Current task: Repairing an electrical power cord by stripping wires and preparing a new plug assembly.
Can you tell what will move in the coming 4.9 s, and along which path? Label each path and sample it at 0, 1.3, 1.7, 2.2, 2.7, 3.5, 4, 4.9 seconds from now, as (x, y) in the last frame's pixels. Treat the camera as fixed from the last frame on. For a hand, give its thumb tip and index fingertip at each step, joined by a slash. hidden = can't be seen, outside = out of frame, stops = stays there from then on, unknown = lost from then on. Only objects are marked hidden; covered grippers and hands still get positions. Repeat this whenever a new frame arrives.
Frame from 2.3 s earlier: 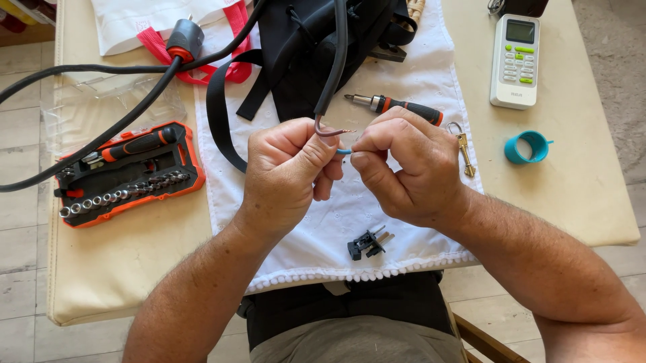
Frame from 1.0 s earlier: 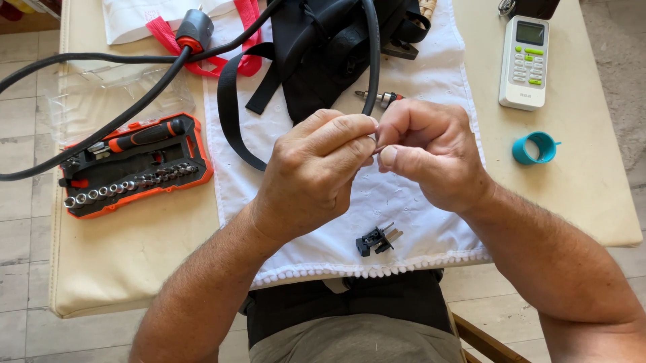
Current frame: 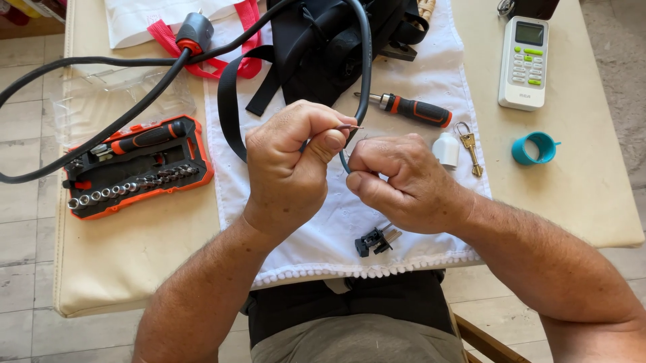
black power cord with grey plug: (230, 47) (225, 47) (225, 45) (226, 43) (226, 43) (209, 40) (215, 40) (237, 28)
left hand: (340, 125)/(347, 131) (353, 141)/(346, 155) (360, 154)/(360, 158) (362, 155)/(362, 160) (371, 157)/(362, 167) (361, 134)/(369, 145) (344, 120)/(357, 131) (346, 126)/(359, 137)
right hand: (351, 174)/(373, 184) (358, 176)/(380, 187) (356, 188)/(382, 193) (359, 159)/(376, 144) (367, 143)/(374, 149) (400, 112)/(417, 73) (407, 98)/(421, 68) unknown

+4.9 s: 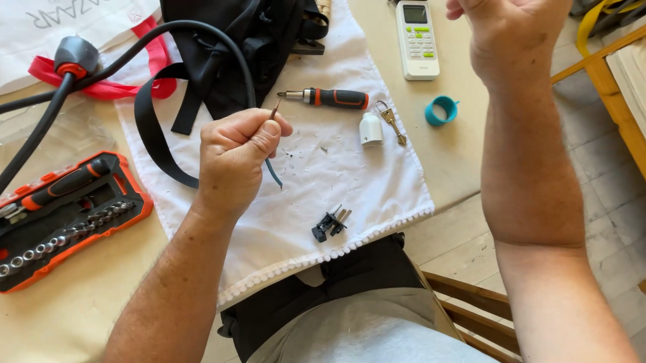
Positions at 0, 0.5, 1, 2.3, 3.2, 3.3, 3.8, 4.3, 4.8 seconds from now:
black power cord with grey plug: (136, 49) (108, 73) (86, 69) (33, 52) (38, 61) (41, 60) (61, 53) (54, 55) (41, 61)
blue-handled pliers: (308, 47) (308, 47) (308, 47) (278, 38) (423, 17) (471, 18) (426, 133) (391, 142) (349, 180)
black bag with strap: (237, 45) (237, 45) (226, 21) (159, 23) stops
left hand: (274, 124)/(288, 132) (276, 126)/(289, 133) (266, 117)/(281, 128) (222, 91)/(243, 104) (256, 106)/(268, 110) (258, 107)/(271, 111) (270, 111)/(278, 118) (267, 109)/(282, 119) (264, 110)/(283, 118)

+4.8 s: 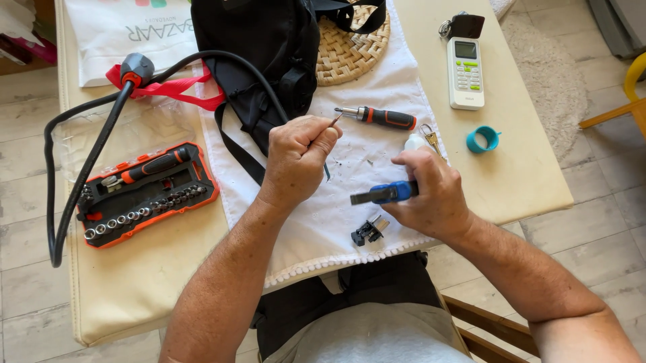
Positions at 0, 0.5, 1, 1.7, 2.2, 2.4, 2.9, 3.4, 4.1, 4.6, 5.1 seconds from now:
black power cord with grey plug: (174, 69) (170, 71) (169, 63) (182, 58) (181, 58) (183, 59) (179, 61) (167, 70) (168, 74) stops
blue-handled pliers: (392, 193) (427, 134) (368, 68) (350, 99) (349, 105) (350, 105) (346, 109) (336, 115) (339, 119) (338, 118) (341, 122)
left hand: (331, 123)/(346, 131) (329, 119)/(343, 126) (300, 107)/(309, 110) (291, 112)/(296, 105) (292, 112)/(298, 106) (298, 116)/(303, 111) (311, 109)/(318, 110) (304, 105)/(312, 107) (311, 110)/(312, 124) stops
right hand: (379, 184)/(397, 158) (415, 159)/(415, 131) (365, 97)/(384, 103) (380, 120)/(356, 103) (377, 122)/(355, 108) (376, 120)/(358, 109) (373, 149)/(345, 139) (367, 154)/(338, 142) (376, 165)/(351, 154) (368, 166)/(357, 161) (348, 167)/(343, 145)

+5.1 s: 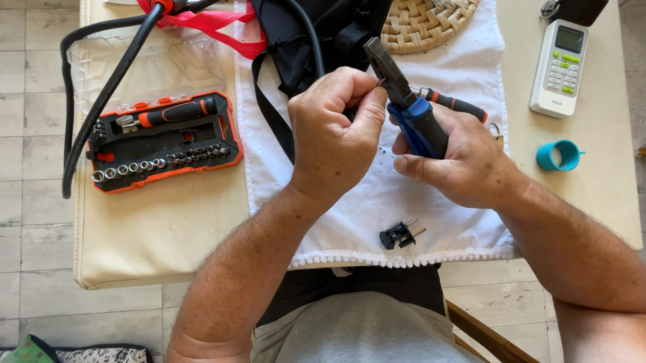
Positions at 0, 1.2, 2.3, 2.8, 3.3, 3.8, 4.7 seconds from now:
black power cord with grey plug: (202, 5) (142, 53) (271, 46) (262, 24) (255, 24) (238, 19) (205, 14)
blue-handled pliers: (410, 108) (415, 111) (434, 119) (466, 127) (455, 163) (458, 161) (462, 126)
left hand: (376, 88)/(377, 104) (384, 101)/(384, 117) (378, 96)/(375, 112) (399, 90)/(380, 106) (376, 122)/(377, 100) (391, 119)/(378, 111) (380, 80)/(373, 97)
right hand: (397, 161)/(396, 131) (413, 144)/(423, 131) (431, 166)/(446, 170) (470, 180)/(485, 143) (526, 178)/(513, 178) (531, 158)/(520, 162) (462, 172)/(454, 157)

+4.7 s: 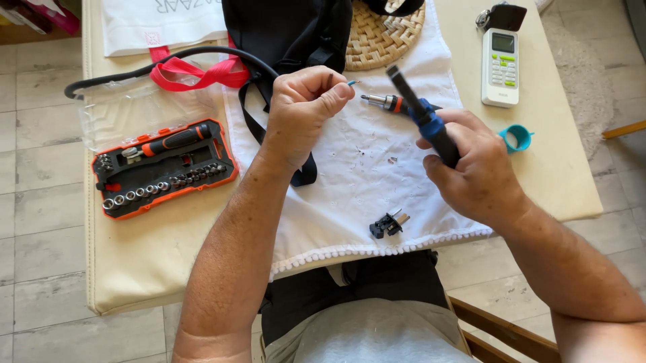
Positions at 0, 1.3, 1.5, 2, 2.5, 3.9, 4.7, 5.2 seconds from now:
black power cord with grey plug: (202, 49) (195, 52) (201, 52) (206, 51) (206, 53) (192, 63) (240, 71) (227, 62)
blue-handled pliers: (425, 118) (383, 109) (389, 116) (385, 122) (385, 122) (392, 115) (414, 114) (409, 147)
left hand: (350, 86)/(346, 101) (342, 113)/(350, 104) (347, 121)/(355, 114) (356, 124)/(359, 124) (359, 125)/(363, 125) (359, 109)/(359, 117) (363, 123)/(350, 136) (352, 107)/(347, 123)
right hand: (432, 157)/(423, 144) (404, 107)/(400, 104) (406, 104)/(404, 104) (403, 102)/(401, 108) (403, 108)/(401, 113) (390, 136)/(396, 111) (417, 154)/(425, 153) (463, 148)/(464, 154)

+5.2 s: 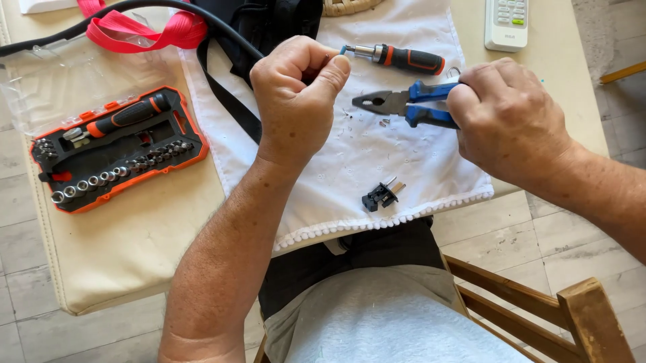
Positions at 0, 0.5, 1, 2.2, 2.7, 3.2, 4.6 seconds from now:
black power cord with grey plug: (177, 4) (176, 1) (174, 2) outside outside outside outside
blue-handled pliers: (410, 104) (408, 106) (412, 97) (421, 34) (369, 39) (344, 52) (342, 62)
left hand: (343, 58)/(337, 79) (341, 59)/(335, 77) (342, 61)/(335, 82) (307, 43)/(312, 41) (283, 42)/(286, 33) (298, 56)/(298, 47) (309, 63)/(300, 65)
right hand: (472, 101)/(473, 108) (449, 76)/(457, 89) (454, 54)/(466, 68) (441, 62)/(426, 45) (399, 58)/(384, 32) (375, 45)/(367, 22) (370, 49)/(361, 32)

